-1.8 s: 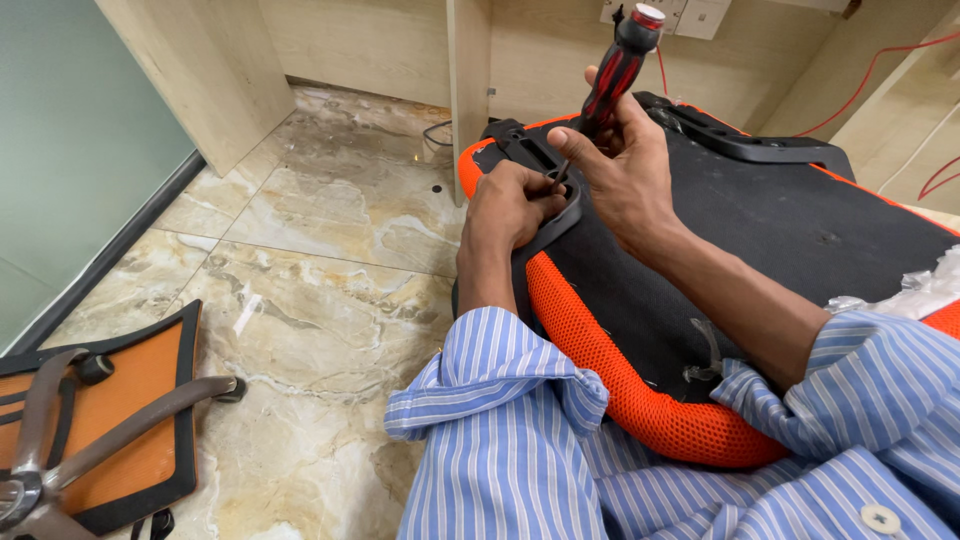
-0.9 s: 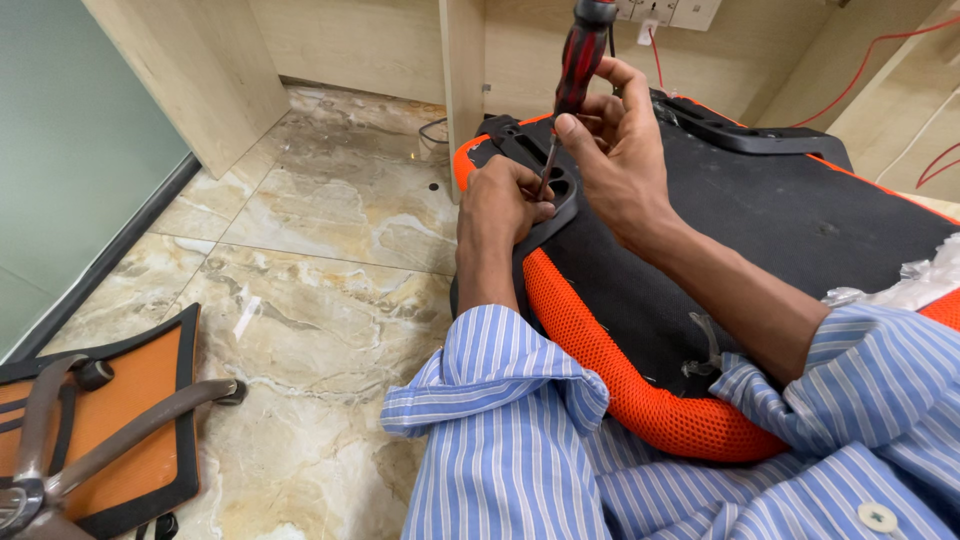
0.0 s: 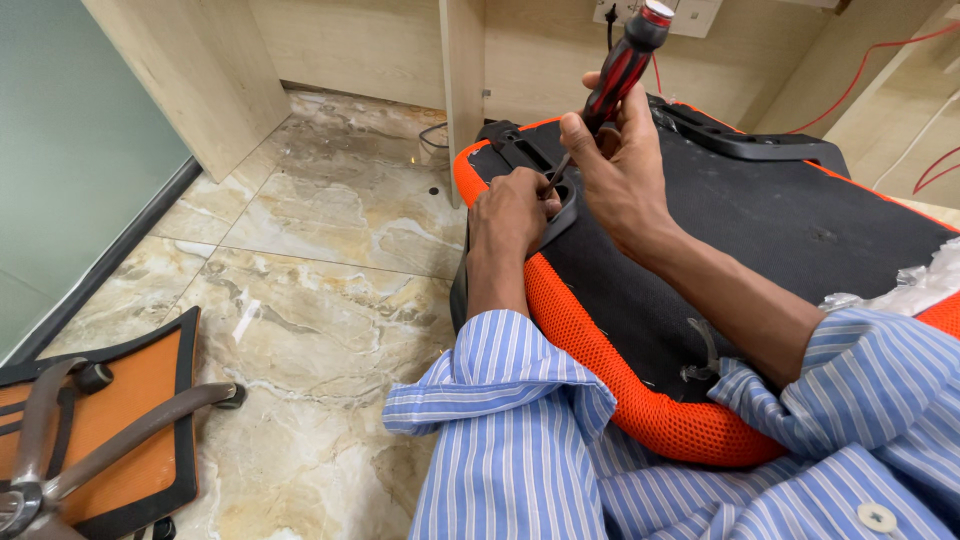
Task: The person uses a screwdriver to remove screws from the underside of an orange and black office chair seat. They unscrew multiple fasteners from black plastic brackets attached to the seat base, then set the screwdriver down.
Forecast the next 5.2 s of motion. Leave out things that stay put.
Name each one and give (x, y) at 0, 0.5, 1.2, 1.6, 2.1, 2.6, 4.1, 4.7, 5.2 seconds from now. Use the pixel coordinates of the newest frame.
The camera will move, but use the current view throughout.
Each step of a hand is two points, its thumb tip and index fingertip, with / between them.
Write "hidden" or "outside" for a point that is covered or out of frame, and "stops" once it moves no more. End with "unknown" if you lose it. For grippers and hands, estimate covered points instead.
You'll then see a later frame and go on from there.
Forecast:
red and black screwdriver: (600, 105) (625, 108) (659, 95) (665, 96) (659, 97) (686, 102) (819, 153) (813, 165) (797, 166)
orange and black chair seat: (713, 272) (713, 272) (713, 272) (713, 272) (713, 272) (710, 267) (697, 252) (688, 261) (670, 258)
left hand: (552, 201)/(549, 204) (542, 166)/(536, 174) (445, 167)/(465, 165) (427, 164)/(455, 149) (434, 185)/(455, 163) (517, 135)/(531, 141) (622, 177)/(617, 191) (622, 186)/(616, 198) (617, 187)/(610, 200)
right hand: (564, 121)/(588, 80) (592, 112)/(616, 82) (635, 92)/(650, 76) (657, 77)/(647, 82) (649, 77)/(640, 80) (639, 89)/(664, 69) (793, 171)/(817, 160) (788, 182)/(816, 173) (784, 187)/(803, 170)

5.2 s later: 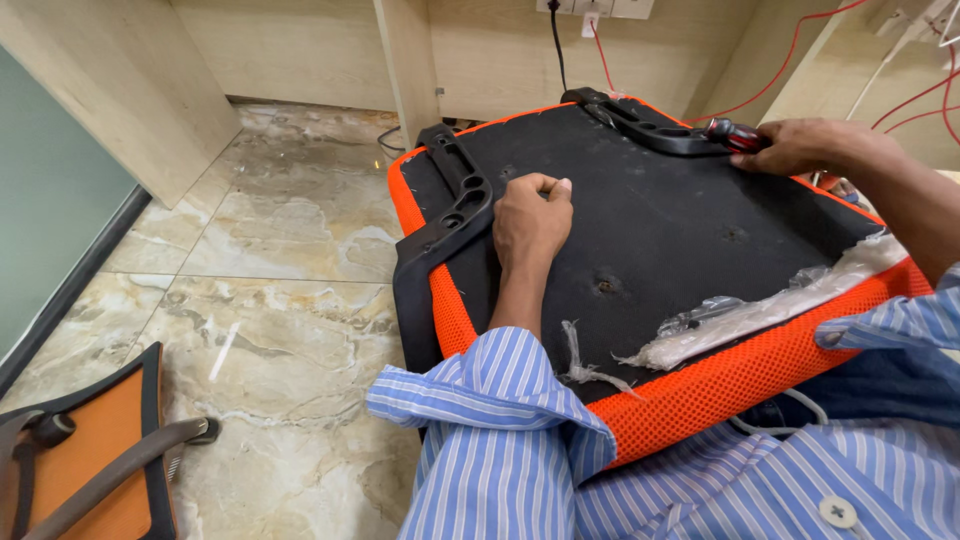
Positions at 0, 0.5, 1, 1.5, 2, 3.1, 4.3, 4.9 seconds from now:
red and black screwdriver: (747, 141) (708, 133) (712, 111) (705, 117) (702, 122) (662, 146) (717, 208) (601, 152)
orange and black chair seat: (633, 245) (629, 245) (625, 242) (620, 245) (621, 245) (599, 243) (620, 241) (620, 241)
left hand: (566, 183)/(562, 196) (564, 188)/(561, 200) (562, 191)/(558, 204) (618, 172)/(606, 189) (622, 182)/(608, 189) (609, 179)/(600, 192) (767, 237)/(676, 222) (589, 146)/(564, 183)
right hand: (736, 163)/(753, 144) (694, 152)/(719, 132) (693, 133)/(710, 130) (685, 137)/(705, 140) (680, 143)/(707, 137) (638, 168)/(642, 134) (717, 110)/(728, 98) (787, 70)/(672, 119)

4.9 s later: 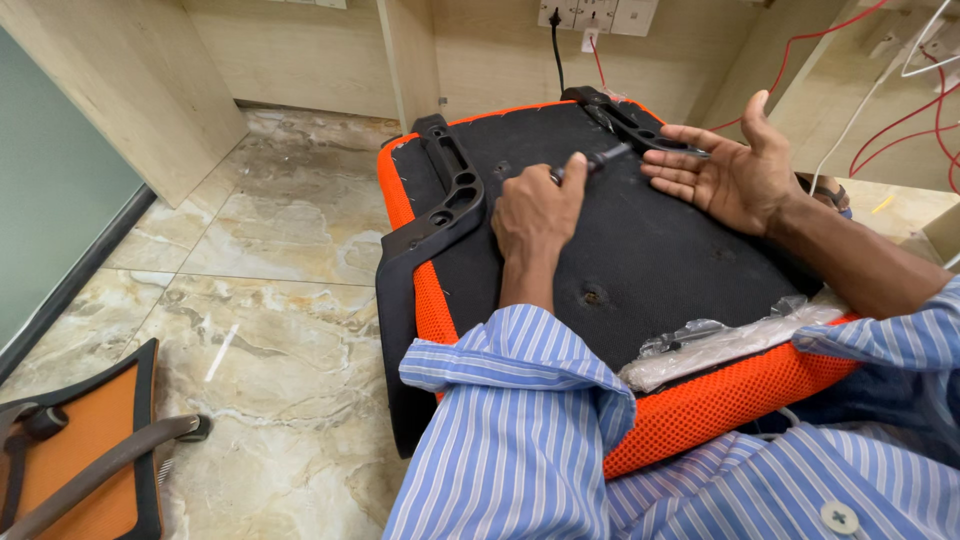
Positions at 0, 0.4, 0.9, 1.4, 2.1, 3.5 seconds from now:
red and black screwdriver: (591, 164) (571, 146) (600, 171) (600, 172) (591, 175) (584, 182)
left hand: (578, 158)/(555, 192) (561, 148)/(547, 184) (611, 178)/(574, 195) (611, 191)/(570, 195) (600, 203)/(564, 196) (596, 198)/(560, 201)
right hand: (772, 88)/(663, 133) (781, 83)/(657, 128) (627, 211)/(611, 201) (627, 209)/(609, 203) (622, 235)/(602, 196) (705, 394)/(628, 345)

